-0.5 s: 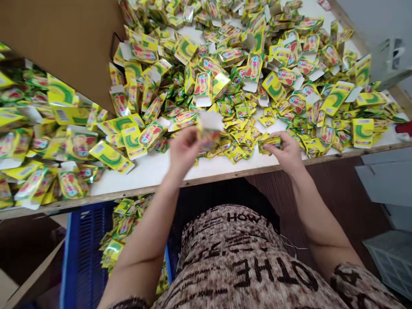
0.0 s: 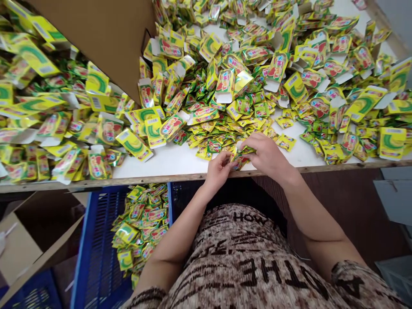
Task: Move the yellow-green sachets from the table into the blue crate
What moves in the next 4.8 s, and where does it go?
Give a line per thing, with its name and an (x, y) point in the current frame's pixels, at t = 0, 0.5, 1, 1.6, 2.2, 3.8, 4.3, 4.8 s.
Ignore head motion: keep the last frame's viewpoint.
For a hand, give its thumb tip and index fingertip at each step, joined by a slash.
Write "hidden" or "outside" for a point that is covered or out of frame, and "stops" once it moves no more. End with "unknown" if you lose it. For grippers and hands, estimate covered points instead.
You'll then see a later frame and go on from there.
yellow-green carton: (234, 160) (230, 159) (230, 161) (231, 162) (234, 162) (174, 210) hidden hidden
bunch of yellow-green sachets: (245, 151) (230, 154) hidden hidden hidden hidden hidden hidden
bunch of yellow-green sachets: hidden hidden hidden hidden hidden (314, 137) (306, 138) (283, 150)
left hand: (238, 163)/(235, 159) (237, 162)/(236, 156) (239, 166)/(238, 159) (242, 165)/(241, 161) (234, 159)/(240, 152) (177, 203)/(175, 196) unknown
right hand: (244, 151)/(239, 152) (237, 154)/(237, 159) (232, 167)/(229, 163) (232, 163)/(232, 167) (239, 161)/(240, 158) (306, 138)/(313, 131) (299, 146)/(304, 139) (275, 149)/(284, 146)

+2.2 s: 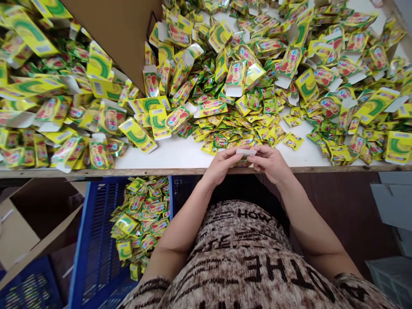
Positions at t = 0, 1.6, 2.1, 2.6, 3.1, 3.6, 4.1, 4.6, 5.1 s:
yellow-green carton: (244, 158) (179, 203) hidden hidden hidden hidden hidden hidden hidden
yellow-green carton: (211, 108) (211, 108) (211, 108) (211, 108) (211, 108) (215, 106) (252, 154) (254, 155) (256, 154)
bunch of yellow-green sachets: hidden (323, 137) (317, 137) (291, 149) (291, 148) (277, 161) (264, 135) (265, 143) (257, 148)
left hand: (244, 155)/(250, 148) (182, 196)/(180, 188) unknown
right hand: (249, 157)/(249, 154) (314, 138)/(322, 131) (309, 145)/(314, 138) (283, 147)/(292, 145) (286, 152)/(292, 140) (278, 165)/(276, 163) (257, 135)/(260, 131) (265, 144)/(261, 139) (262, 147)/(258, 151)

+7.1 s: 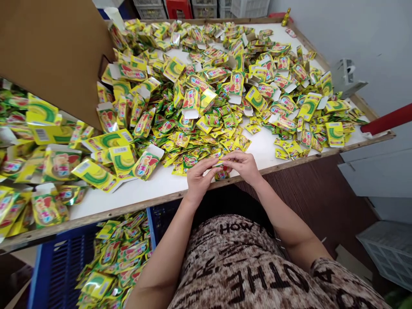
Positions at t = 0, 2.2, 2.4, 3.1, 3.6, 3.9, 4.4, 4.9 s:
yellow-green carton: (147, 162) (147, 162) (147, 162) (202, 165) (206, 168) (203, 171) (208, 172) (209, 174)
bunch of yellow-green sachets: hidden (244, 152) (244, 149) (216, 153) (208, 156) hidden hidden hidden
left hand: (219, 168)/(219, 161) (98, 277)/(103, 262) (100, 208)/(100, 200) (208, 173)/(198, 156) (214, 166)/(212, 161) (213, 172)/(211, 166) (203, 168)/(201, 160) (206, 171)/(206, 166)
right hand: (222, 163)/(221, 160) (236, 155)/(243, 150) (238, 153)/(247, 147) (213, 154)/(218, 148) (211, 160)/(205, 157) (209, 168)/(208, 172) (207, 167)/(202, 163) (208, 168)/(205, 166)

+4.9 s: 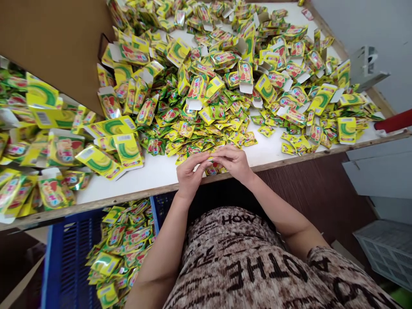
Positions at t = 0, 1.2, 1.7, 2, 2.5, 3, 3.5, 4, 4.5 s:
yellow-green carton: (128, 150) (128, 150) (128, 150) (128, 150) (128, 150) (126, 156) (204, 160) (212, 165) (215, 164)
bunch of yellow-green sachets: hidden (268, 130) (257, 140) (243, 151) (238, 158) (234, 163) (237, 140) (212, 157) hidden
right hand: (212, 160)/(209, 158) (266, 135)/(265, 133) (258, 143)/(263, 141) (242, 155)/(246, 154) (236, 160)/(237, 155) (234, 165)/(233, 165) (230, 149)/(232, 140) (217, 158)/(210, 158) (219, 158)/(218, 153)

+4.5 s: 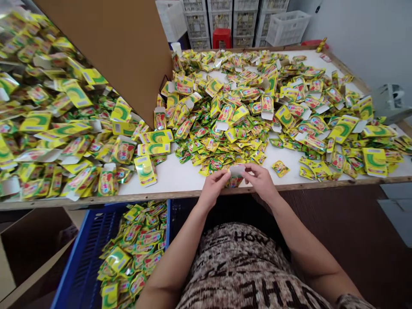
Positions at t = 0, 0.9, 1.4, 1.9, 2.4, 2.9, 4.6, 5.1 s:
yellow-green carton: (235, 176) (229, 175) (231, 175) (230, 178) (177, 220) hidden hidden hidden
yellow-green carton: (145, 170) (145, 170) (145, 170) (145, 170) (145, 170) (145, 170) hidden (219, 179)
bunch of yellow-green sachets: hidden hidden hidden (274, 139) (285, 164) hidden hidden (224, 168)
left hand: (230, 174)/(231, 174) (228, 168)/(227, 163) (231, 174)/(229, 171) (233, 180)/(238, 172) (176, 212)/(176, 205) (119, 273)/(113, 275) unknown
right hand: (239, 171)/(238, 166) (232, 168)/(232, 164) (232, 170)/(231, 170) (269, 143)/(272, 136) (284, 159)/(289, 156) unknown

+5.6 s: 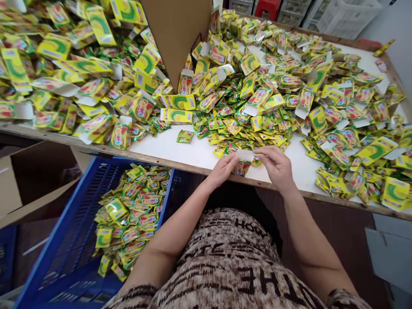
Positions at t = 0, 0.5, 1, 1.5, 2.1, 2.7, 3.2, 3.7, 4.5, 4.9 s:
yellow-green carton: (243, 162) (241, 163) (242, 163) (241, 165) (239, 165) (177, 190) hidden hidden hidden hidden
bunch of yellow-green sachets: hidden hidden hidden hidden hidden (302, 165) (296, 157) (291, 150) (284, 157) (291, 166)
left hand: (242, 158)/(247, 159) (243, 156)/(244, 151) (247, 155)/(244, 154) (243, 164)/(245, 158) (243, 161)/(245, 152) (184, 175)/(181, 171) unknown
right hand: (252, 159)/(249, 156) (248, 158)/(244, 153) (245, 154)/(246, 153) (250, 160)/(245, 157) (273, 132)/(277, 125) (295, 162)/(300, 153) unknown

